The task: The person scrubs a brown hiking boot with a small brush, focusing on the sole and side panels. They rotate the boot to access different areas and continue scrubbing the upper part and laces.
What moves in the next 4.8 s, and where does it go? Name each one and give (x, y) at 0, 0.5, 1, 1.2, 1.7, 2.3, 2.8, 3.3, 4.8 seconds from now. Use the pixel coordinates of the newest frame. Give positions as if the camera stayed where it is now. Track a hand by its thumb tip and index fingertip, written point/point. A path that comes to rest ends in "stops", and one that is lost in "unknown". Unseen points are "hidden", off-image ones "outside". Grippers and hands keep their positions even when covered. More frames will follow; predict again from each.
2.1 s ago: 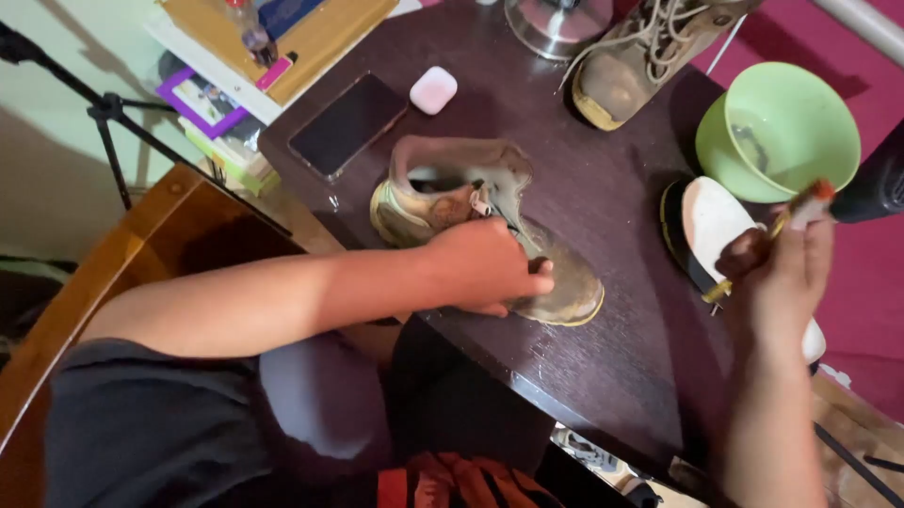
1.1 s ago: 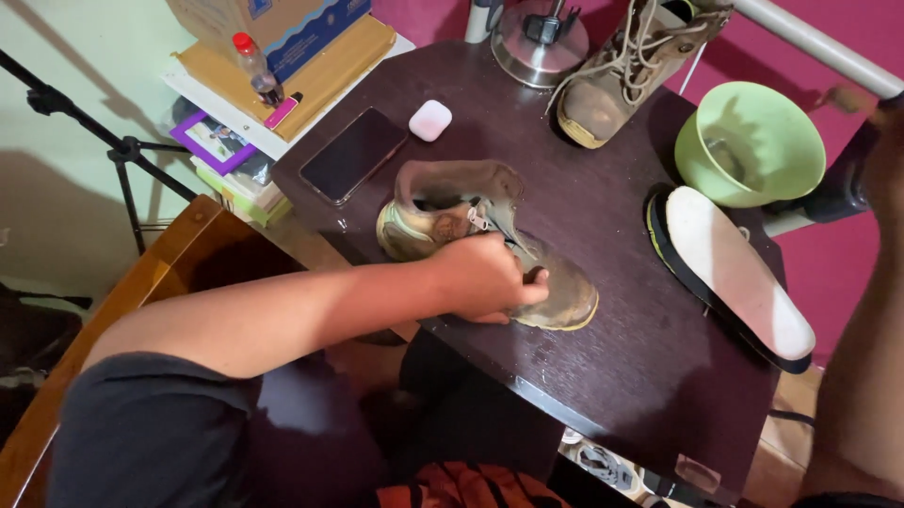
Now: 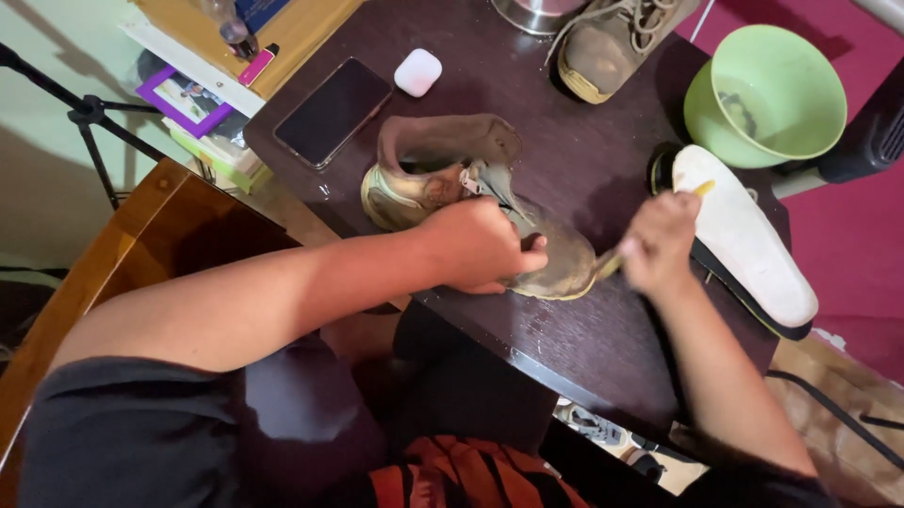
unlaced brown hiking boot: (476, 205) (480, 205) (504, 212) (506, 212) (497, 205) (492, 198) (486, 206) (513, 219) (523, 208)
yellow toothbrush: (647, 233) (660, 244) (673, 235) (677, 233) (664, 227) (669, 224) (616, 246) (604, 244) (584, 263)
left hand: (488, 289)/(532, 249) (503, 280)/(542, 244) (562, 249)/(568, 246) (559, 251)/(571, 236) (538, 238)/(564, 215) (511, 272)/(549, 235) (480, 320)/(489, 283) (467, 311)/(502, 290) (470, 285)/(520, 256)
right hand: (620, 242)/(634, 245) (615, 256)/(638, 255) (625, 239)/(667, 222) (642, 229)/(695, 214) (618, 238)/(673, 214) (652, 217)/(676, 199) (596, 252)/(601, 247) (588, 248)/(593, 252) (575, 269)/(578, 285)

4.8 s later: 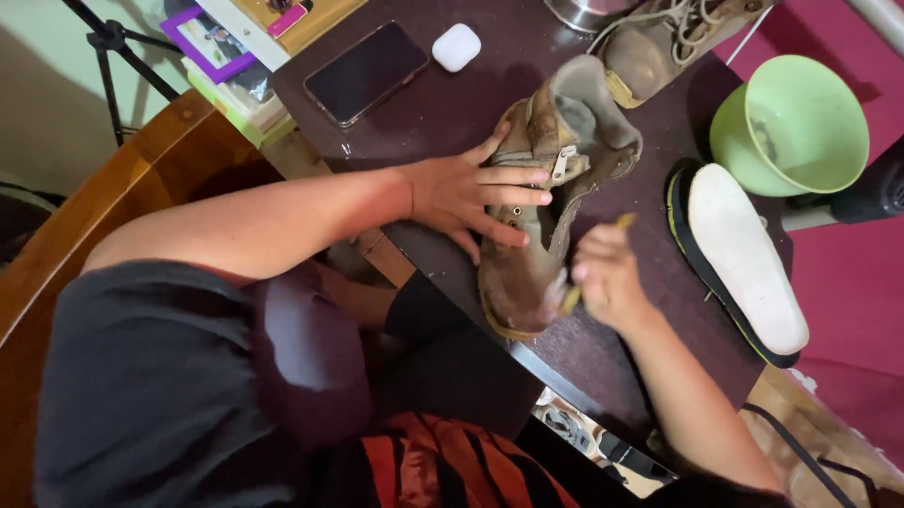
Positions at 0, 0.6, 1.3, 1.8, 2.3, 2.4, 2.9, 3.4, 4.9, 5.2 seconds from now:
unlaced brown hiking boot: (544, 200) (544, 201) (550, 204) (555, 209) (555, 209) (560, 209) (559, 209) (558, 209) (558, 201) (560, 201)
yellow toothbrush: (593, 265) (603, 257) (619, 260) (648, 263) (647, 293) (665, 274) (655, 313) (654, 292) (624, 288) (677, 290)
left hand: (478, 269)/(533, 248) (481, 269)/(533, 242) (494, 286)/(542, 250) (512, 294)/(549, 250) (511, 296)/(555, 256) (517, 291)/(549, 253) (513, 296)/(548, 254) (512, 293)/(549, 255) (519, 275)/(568, 253) (519, 276)/(562, 254)
right hand: (584, 269)/(583, 287) (599, 256)/(594, 267) (593, 257)/(599, 277) (624, 253)/(637, 276) (600, 292)/(620, 298) (618, 265)/(644, 278) (577, 328)/(619, 324) (627, 292)/(613, 277) (604, 294)/(567, 286) (652, 295)/(626, 289)

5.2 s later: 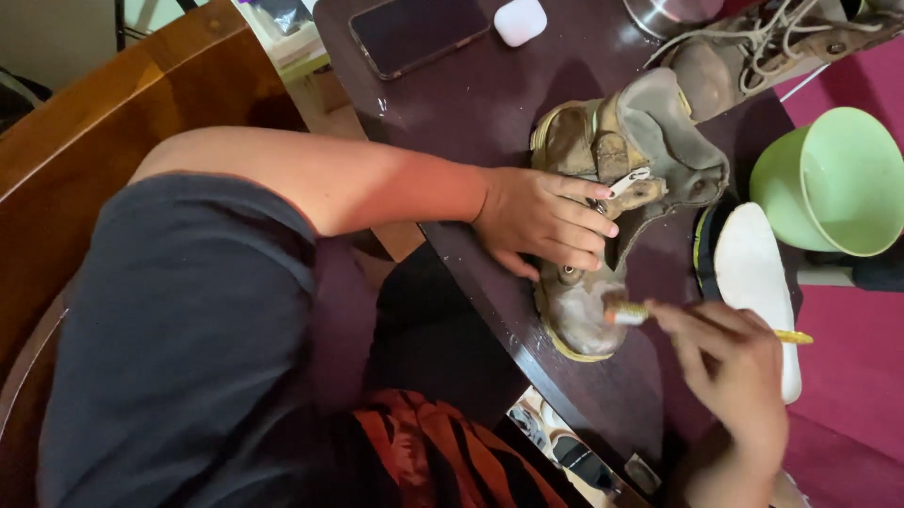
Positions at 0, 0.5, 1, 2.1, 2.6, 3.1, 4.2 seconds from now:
yellow toothbrush: (706, 325) (670, 325) (683, 310) (676, 319) (666, 320) (664, 318) (642, 312)
left hand: (543, 277)/(596, 264) (541, 283)/(590, 263) (541, 282)/(594, 262) (547, 290)/(593, 268) (547, 289)/(599, 268) (600, 255)/(581, 251) (581, 249)/(570, 260)
right hand: (678, 324)/(653, 312) (636, 337)/(616, 341) (665, 319)/(646, 321) (664, 319)/(653, 297) (681, 341)/(651, 298) (669, 328)/(649, 305) (648, 333)/(631, 298)

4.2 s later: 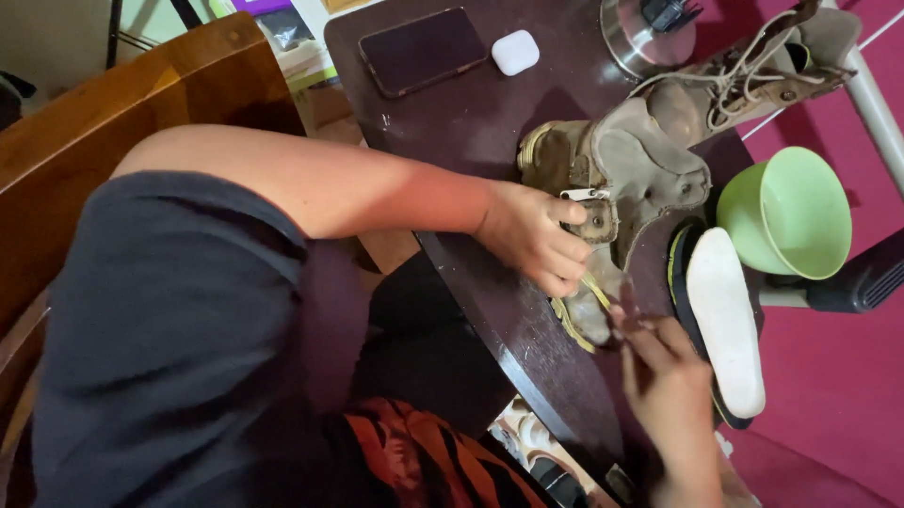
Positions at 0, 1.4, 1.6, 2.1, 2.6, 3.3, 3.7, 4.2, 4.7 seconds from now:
unlaced brown hiking boot: (600, 214) (599, 214) (599, 217) (602, 216) (571, 230) (566, 235) (564, 239) (570, 248) (573, 246)
yellow toothbrush: (624, 325) (628, 328) (638, 340) (641, 339) (615, 336) (601, 331) (599, 317) (623, 341) (637, 304)
left hand: (571, 263)/(560, 273) (581, 270)/(565, 278) (584, 273)/(563, 279) (597, 277)/(589, 276) (561, 289)/(581, 310) (539, 318)/(614, 295) (540, 311)/(569, 301) (543, 315)/(575, 308) (545, 317)/(574, 307)
right hand: (630, 346)/(614, 311) (648, 375)/(630, 325) (656, 380)/(640, 339) (667, 398)/(643, 340) (625, 381)/(616, 329) (604, 358)/(597, 316) (605, 353)/(594, 305) (635, 382)/(617, 329) (634, 349)/(632, 294)

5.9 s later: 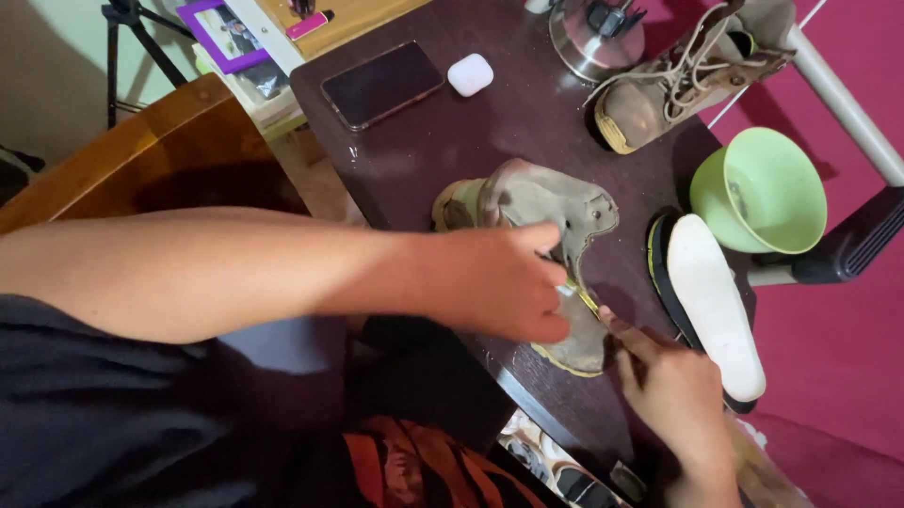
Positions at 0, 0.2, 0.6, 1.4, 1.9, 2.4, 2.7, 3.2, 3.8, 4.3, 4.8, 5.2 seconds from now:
yellow toothbrush: (617, 326) (620, 329) (592, 345) (604, 372) (620, 365) (601, 369) (600, 366) (609, 357) (633, 308) (619, 322) (621, 301) (616, 309)
left hand: (526, 278)/(518, 314) (538, 315)/(572, 317) (532, 300)/(507, 335) (510, 295)/(509, 333) (511, 280)/(518, 327) (514, 274)/(519, 325) (516, 273)/(520, 322) (515, 276)/(522, 327) (514, 276)/(517, 323) (532, 283)/(499, 316) (541, 280)/(509, 289) (528, 277)/(506, 274)
right hand: (623, 354)/(606, 312) (629, 353)/(609, 321) (594, 368)/(582, 325) (621, 396)/(586, 357) (636, 401)/(605, 356) (623, 409)/(595, 355) (621, 402)/(594, 349) (621, 379)/(595, 330) (632, 314)/(616, 309) (601, 324)/(596, 326) (599, 301)/(606, 302) (584, 314)/(593, 307)

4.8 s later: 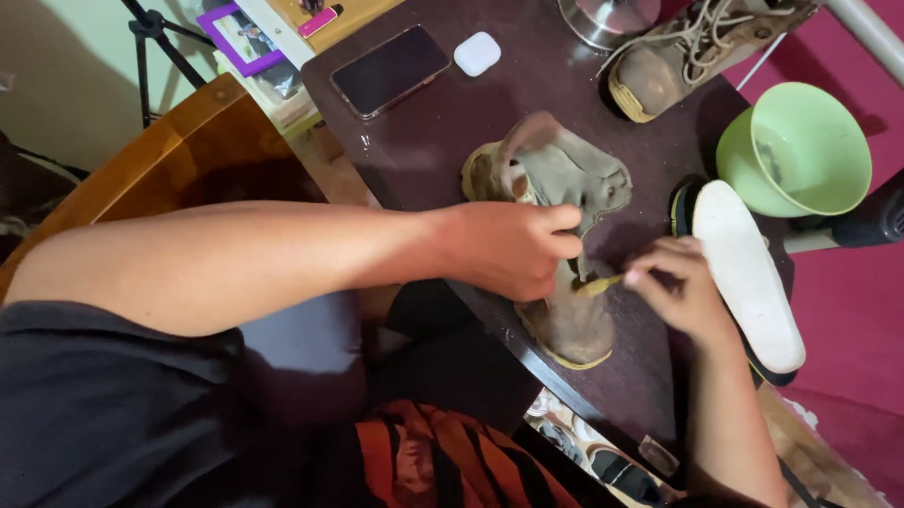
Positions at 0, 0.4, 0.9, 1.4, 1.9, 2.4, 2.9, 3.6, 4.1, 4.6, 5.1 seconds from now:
unlaced brown hiking boot: (554, 237) (553, 228) (526, 218) (561, 248) (573, 260) (553, 256) (557, 253) (556, 254) (560, 259) stops
yellow toothbrush: (643, 274) (638, 283) (658, 233) (711, 242) (701, 246) (688, 250) (687, 249) (678, 260) (689, 250) (682, 268) (703, 261)
left hand: (554, 254)/(523, 266) (542, 253)/(520, 251) (493, 252)/(540, 206) (579, 226)/(582, 216) (567, 289)/(582, 241) (588, 275)/(586, 232) (608, 201)/(569, 224) (611, 222)/(568, 248) (620, 229)/(560, 237) (624, 243)/(559, 252) (621, 239)/(560, 255)
right hand: (620, 275)/(627, 276) (604, 289)/(613, 281) (649, 234)/(644, 237) (711, 247)/(694, 239) (705, 247)/(691, 244) (688, 248)/(676, 252) (663, 245)/(687, 241) (675, 253)/(672, 262) (685, 244)/(695, 257) (674, 266)/(688, 270) (705, 257)/(712, 264)

